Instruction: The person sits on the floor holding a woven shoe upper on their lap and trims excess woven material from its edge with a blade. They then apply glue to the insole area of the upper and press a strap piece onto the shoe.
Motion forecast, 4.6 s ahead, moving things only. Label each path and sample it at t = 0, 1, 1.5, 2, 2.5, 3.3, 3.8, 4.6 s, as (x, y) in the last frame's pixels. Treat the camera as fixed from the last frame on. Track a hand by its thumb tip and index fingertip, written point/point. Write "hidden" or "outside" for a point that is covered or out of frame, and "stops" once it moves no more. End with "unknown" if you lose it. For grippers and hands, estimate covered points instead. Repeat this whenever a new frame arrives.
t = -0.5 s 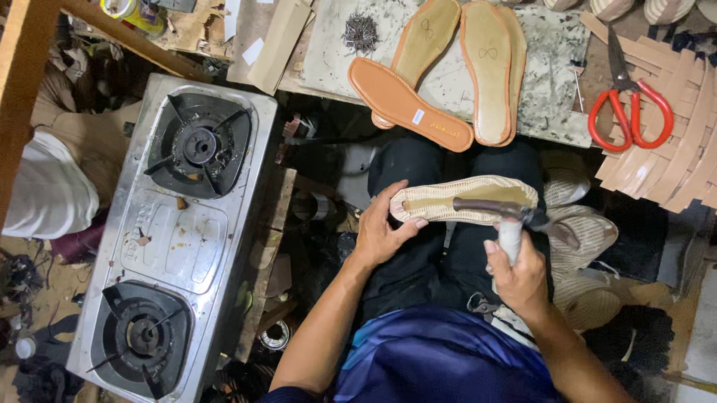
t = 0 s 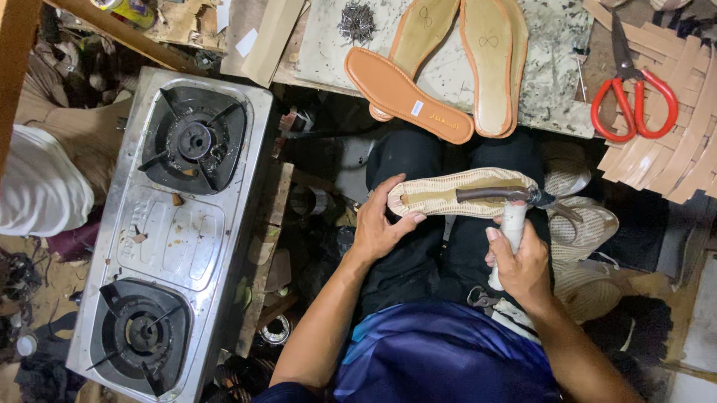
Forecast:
hammer with white handle: (514, 213) (512, 216) (512, 216) (512, 217) (511, 215) (511, 220) (509, 223) (514, 233)
right hand: (492, 231)/(496, 221) (490, 232)/(495, 224) (490, 232)/(495, 222) (488, 233)/(495, 224) (487, 231)/(494, 223) (487, 235)/(494, 227) (485, 237)/(493, 228) (489, 250)/(501, 233)

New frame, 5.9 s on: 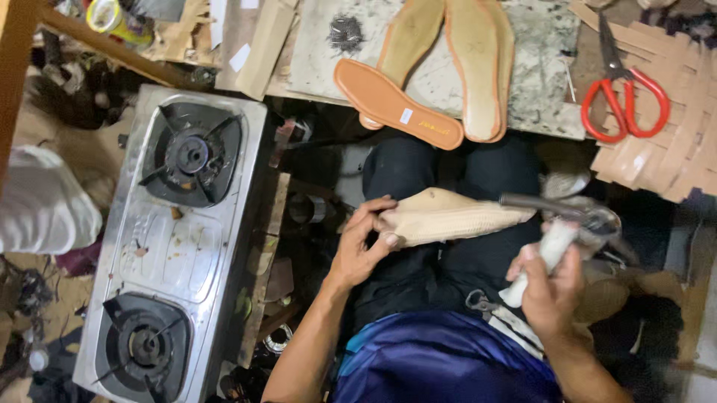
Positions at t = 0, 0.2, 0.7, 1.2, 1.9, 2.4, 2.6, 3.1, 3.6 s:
beige woven shoe: (454, 217) (462, 250) (483, 267) (467, 284) (530, 284) (508, 280) stops
hammer with white handle: (558, 235) (596, 211) (583, 106) (583, 117) stops
tan strap with buckle: hidden hidden hidden hidden hidden outside (622, 220) (503, 290) (492, 294)
left hand: (400, 239)/(392, 224) (413, 263)/(408, 237) (433, 296)/(448, 258) (426, 306)/(438, 276) (499, 351)/(504, 280) (493, 336)/(484, 258) (492, 326)/(481, 259) (460, 262)/(463, 278) (455, 268)/(459, 286)
right hand: (528, 247)/(537, 229) (576, 230)/(579, 205) (573, 133)/(564, 102) (555, 229)/(567, 207) (706, 173)/outside outside (641, 228)/(627, 205) (546, 318)/(536, 319) (521, 320)/(513, 320)

